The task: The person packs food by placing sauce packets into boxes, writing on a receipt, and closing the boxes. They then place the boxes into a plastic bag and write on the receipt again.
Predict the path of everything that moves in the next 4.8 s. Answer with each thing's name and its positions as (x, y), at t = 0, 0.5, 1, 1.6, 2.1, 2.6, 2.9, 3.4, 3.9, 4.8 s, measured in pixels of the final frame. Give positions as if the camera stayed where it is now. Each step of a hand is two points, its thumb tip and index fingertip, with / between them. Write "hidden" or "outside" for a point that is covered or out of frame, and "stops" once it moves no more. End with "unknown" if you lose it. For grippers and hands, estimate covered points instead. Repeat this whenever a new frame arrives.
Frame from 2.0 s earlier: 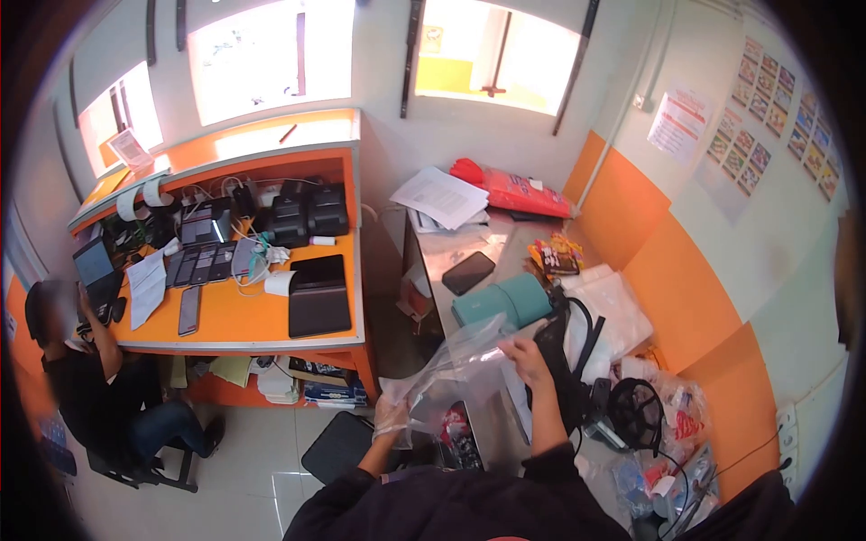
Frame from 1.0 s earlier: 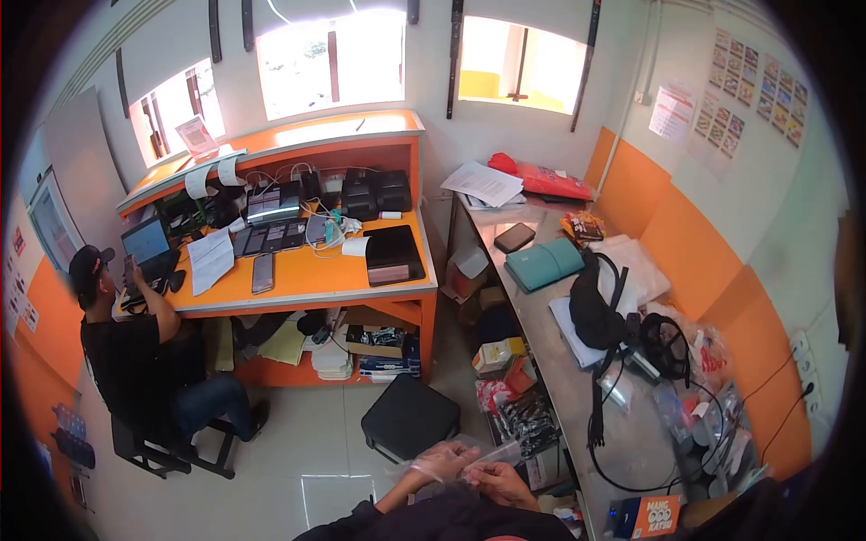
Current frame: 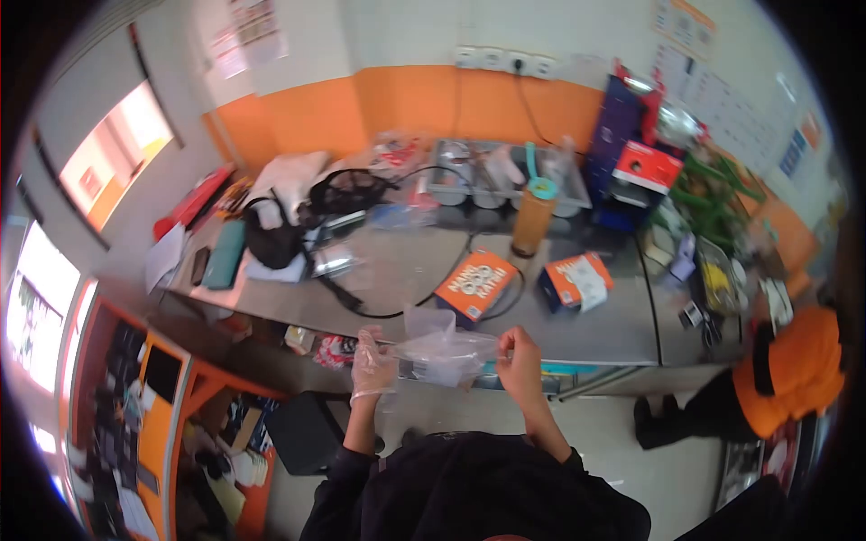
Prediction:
clear plastic carrier bag: (440, 352) (560, 368) (542, 416) (621, 443) (625, 430) (748, 380) (548, 471) (578, 367) (485, 391) (472, 415)
orange and blue food box: (475, 285) (475, 285) (475, 285) (475, 285) (475, 285) (475, 285) (475, 285) (475, 285) (466, 291) (432, 367)
left hand: (390, 345)/(383, 336) (481, 329)/(474, 328) (553, 369)/(548, 363) (553, 379)/(552, 351) (625, 359)/(618, 362) (740, 303)/(739, 317) (535, 443)/(535, 446) (503, 380)/(515, 381) (408, 433)/(410, 403) (389, 414)/(378, 379)
right hand: (494, 345)/(508, 344) (633, 388)/(637, 391) (562, 413)/(569, 408) (675, 445)/(677, 440) (659, 463)/(676, 459) (777, 471)/(782, 470) (564, 500)/(559, 505) (632, 350)/(636, 338) (494, 297)/(455, 264) (458, 398)/(437, 335)

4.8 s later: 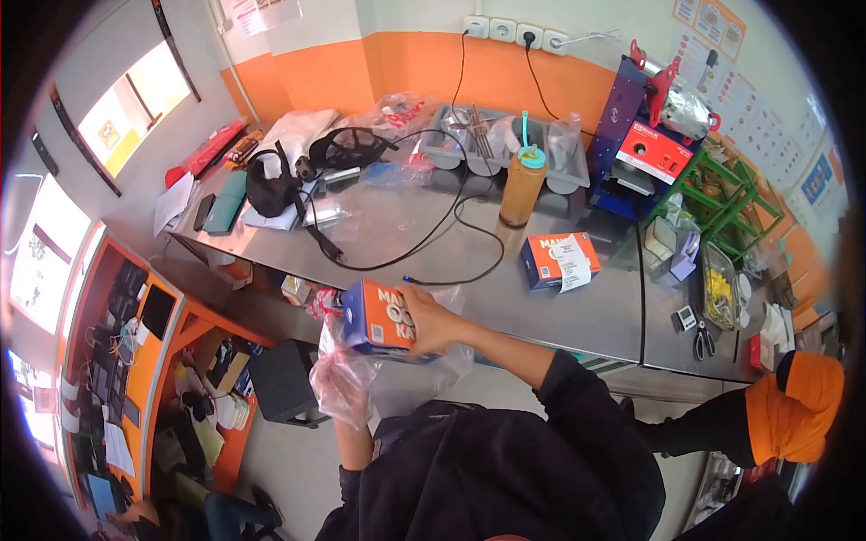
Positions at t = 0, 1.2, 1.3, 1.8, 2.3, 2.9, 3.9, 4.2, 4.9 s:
clear plastic carrier bag: (413, 372) (650, 288) (650, 275) (628, 281) (687, 231) (626, 286) (622, 291) (615, 286) (638, 289)
orange and blue food box: (386, 319) (626, 311) (621, 303) (630, 289) (630, 289) (630, 289) (630, 289) (630, 289) hidden
orange and blue food box with receipt: (560, 260) (560, 260) (560, 260) (560, 260) (560, 260) (563, 247) (567, 266) (554, 276) (645, 256)
left hand: (328, 355)/(328, 322) (604, 286)/(610, 293) (606, 275)/(613, 283) (604, 250)/(610, 243) (681, 220)/(677, 216) (624, 339)/(626, 338) (556, 296)/(551, 278) (541, 318)/(525, 290) (600, 277)/(563, 231)
right hand: (408, 354)/(395, 288) (628, 345)/(636, 303) (621, 332)/(629, 293) (665, 321)/(667, 316) (714, 235)/(705, 233) (603, 240)/(583, 213) (618, 283)/(581, 223) (592, 303)/(561, 244) (634, 297)/(655, 248)

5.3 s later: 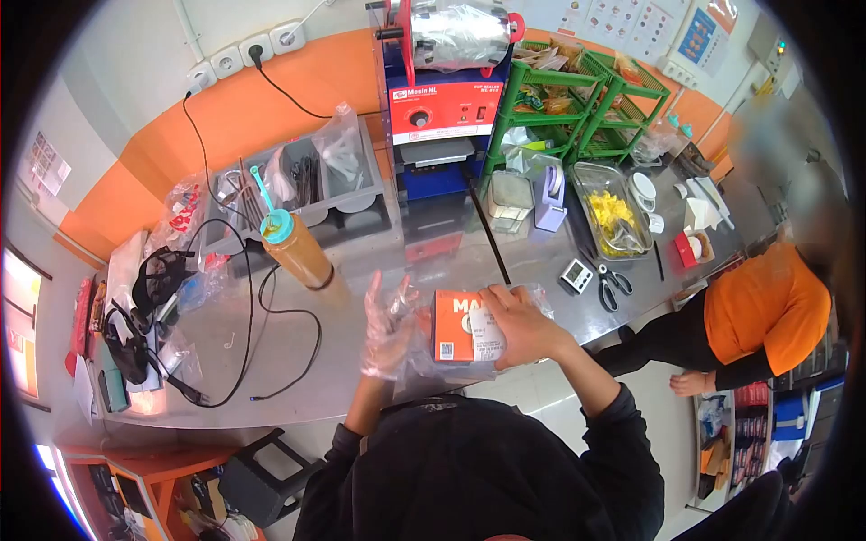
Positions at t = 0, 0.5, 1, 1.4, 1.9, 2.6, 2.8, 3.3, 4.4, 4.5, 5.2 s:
clear plastic carrier bag: (467, 338) (466, 330) (472, 345) (492, 333) (486, 312) (445, 294) (447, 294) (425, 298) (348, 300) stops
orange and blue food box with receipt: (471, 326) (452, 324) (449, 303) stops
small crumpled clear plastic: hidden hidden hidden hidden hidden hidden hidden (213, 187) (241, 165) (231, 152) (251, 180)
left hand: (415, 322)/(375, 272) (420, 320)/(377, 258) (457, 363)/(440, 294) (465, 360)/(467, 311) (431, 330)/(401, 238) (424, 264)/(380, 195) (353, 267)/(304, 204) (386, 363)/(404, 345) (327, 331)/(356, 303) stops
right hand: (501, 365)/(482, 295) (495, 350)/(467, 287) (530, 322)/(539, 311) (562, 285)/(564, 257) (552, 267)/(570, 190) (465, 260)/(457, 262) (518, 237)/(506, 245) (448, 163)/(461, 162) (257, 145)/(261, 143) (256, 125)/(259, 126) (266, 164)/(274, 162)

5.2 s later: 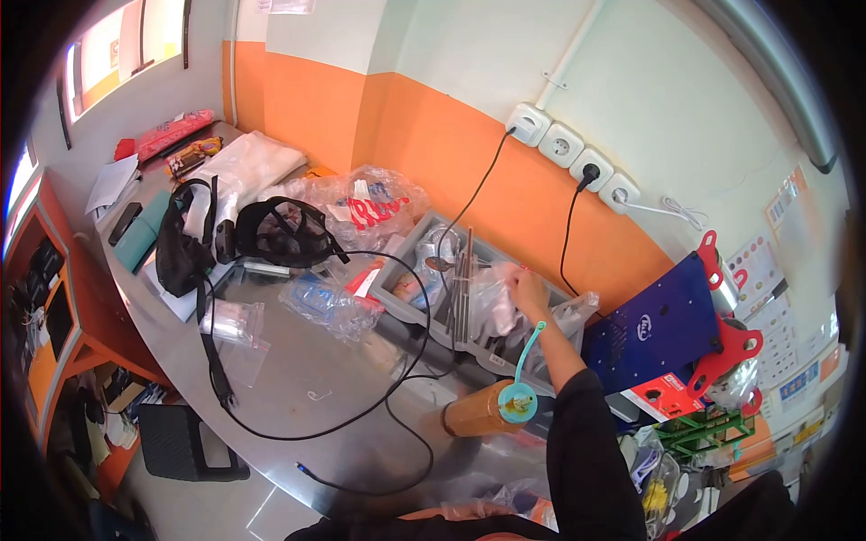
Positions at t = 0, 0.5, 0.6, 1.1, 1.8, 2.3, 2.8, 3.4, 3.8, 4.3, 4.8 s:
clear plastic carrier bag: (514, 503) (564, 528) (571, 535) outside (561, 530) outside outside (595, 536) (582, 539) outside outside
orange and blue food box with receipt: (539, 513) (539, 513) (539, 513) (539, 513) (539, 513) (539, 513) (539, 513) (539, 513) (539, 513) (538, 539) outside
small crumpled clear plastic: (494, 291) (631, 311) (729, 372) (561, 498) (549, 479) hidden hidden hidden hidden hidden hidden
left hand: (478, 517)/(513, 506) (512, 540)/(530, 525) (516, 540)/(541, 518) (542, 515)/(551, 463) outside/(600, 494) outside/(606, 502) outside/(634, 507) outside/(564, 499) outside/(546, 531) outside/(571, 534) outside
right hand: (506, 281)/(512, 285) (644, 270)/(653, 246) (737, 329)/(746, 300) (556, 491)/(551, 483) (547, 473)/(541, 475) (579, 530)/(623, 516) outside outside outside outside outside/(589, 540)

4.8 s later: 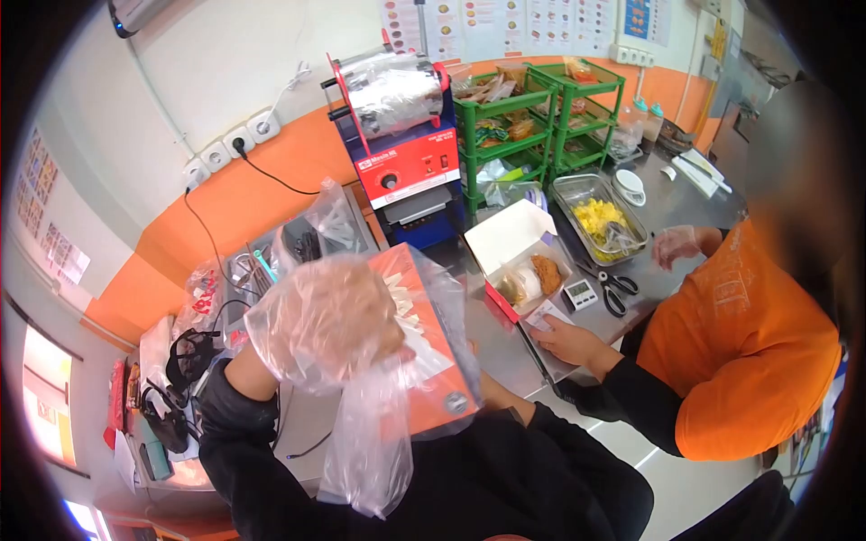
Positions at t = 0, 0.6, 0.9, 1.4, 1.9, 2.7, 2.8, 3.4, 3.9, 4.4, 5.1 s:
clear plastic carrier bag: (406, 372) (392, 316) (412, 365) (393, 352) (387, 357) (397, 362) (396, 361) (385, 371) (386, 361) (394, 367) (392, 368)
orange and blue food box with receipt: (419, 338) (397, 323) (411, 364) (399, 365) stops
left hand: (381, 339)/(368, 329) (388, 296)/(385, 273) (405, 359)/(407, 347) (385, 363)/(386, 346) (386, 363)/(384, 348) (384, 363)/(385, 356) (383, 362)/(383, 355) (388, 363)/(379, 342) (389, 354)/(373, 319) (393, 355)/(378, 347) (390, 354)/(379, 350)
right hand: (450, 345)/(403, 334) (438, 383)/(412, 367) (412, 433)/(390, 428) (347, 243)/(345, 245) (350, 243)/(354, 243) (373, 249)/(374, 247) (373, 240)/(375, 239) (397, 354)/(392, 349) (402, 354)/(393, 355) (400, 368)/(396, 368) (395, 367)/(396, 363)

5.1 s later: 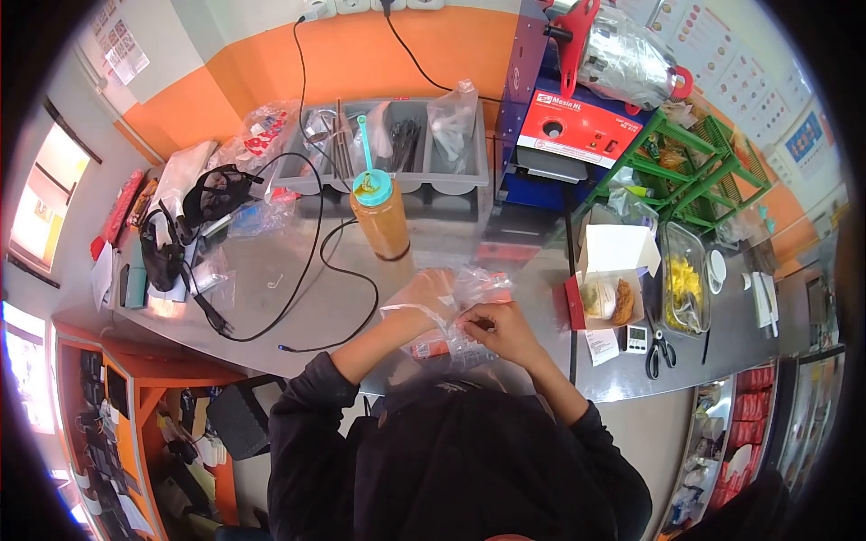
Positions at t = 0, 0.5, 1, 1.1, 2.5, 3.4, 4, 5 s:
clear plastic carrier bag: (457, 322) (457, 312) (455, 309) (450, 312) (471, 336) (451, 334) (392, 344) (256, 276)
orange and blue food box with receipt: (457, 329) (457, 329) (457, 329) (457, 329) (457, 329) (457, 329) (415, 333) (258, 276)
left hand: (461, 305)/(449, 293) (457, 305)/(447, 285) (466, 303)/(454, 290) (464, 302)/(452, 290) (437, 271)/(451, 247) (458, 313)/(450, 299) (390, 309)/(391, 313) (240, 228)/(224, 214)
right hand: (464, 325)/(466, 320) (462, 326)/(467, 319) (470, 334)/(476, 325) (477, 340)/(485, 332) (512, 316)/(506, 304) (455, 312)/(454, 294) (491, 319)/(488, 296) (645, 347)/(645, 344)

